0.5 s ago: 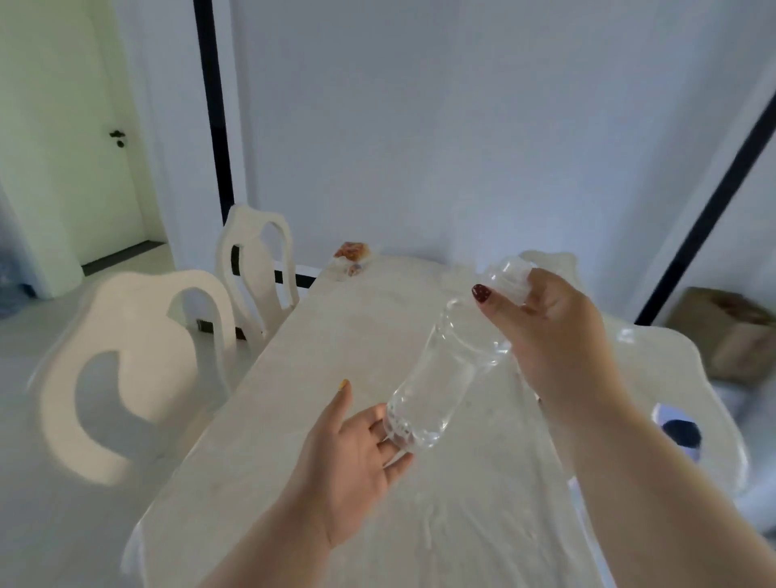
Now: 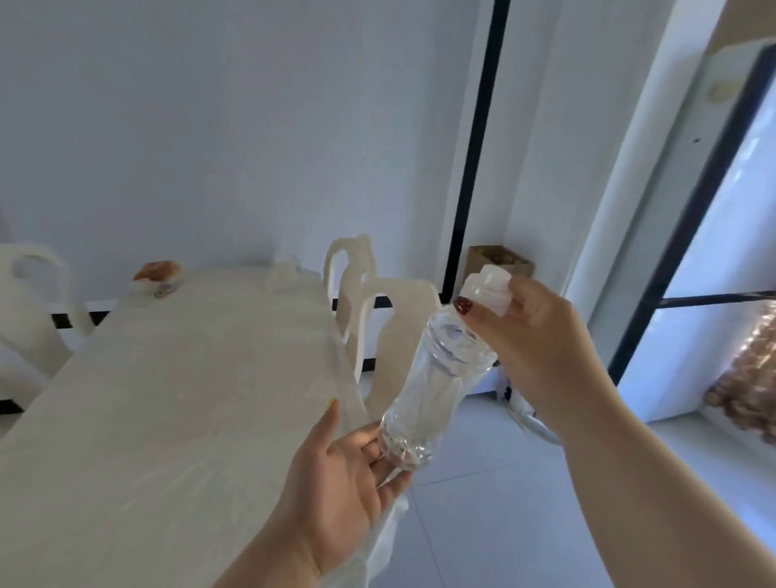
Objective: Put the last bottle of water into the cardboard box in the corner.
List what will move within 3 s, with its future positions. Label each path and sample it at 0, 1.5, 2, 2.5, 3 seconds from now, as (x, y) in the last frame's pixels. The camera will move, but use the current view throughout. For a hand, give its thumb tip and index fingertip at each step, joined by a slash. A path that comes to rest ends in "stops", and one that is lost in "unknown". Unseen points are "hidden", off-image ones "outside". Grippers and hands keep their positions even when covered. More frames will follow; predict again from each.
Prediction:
clear plastic water bottle with white cap: (444, 370) (579, 235) (544, 209) (515, 230) (506, 257)
left hand: (343, 401)/(403, 417) (546, 244)/(553, 259) (510, 222)/(515, 230) (493, 219)/(498, 226) (484, 232)/(490, 237)
right hand: (463, 301)/(464, 304) (589, 209)/(591, 210) (547, 197)/(550, 200) (514, 225)/(516, 223) (504, 257)/(504, 255)

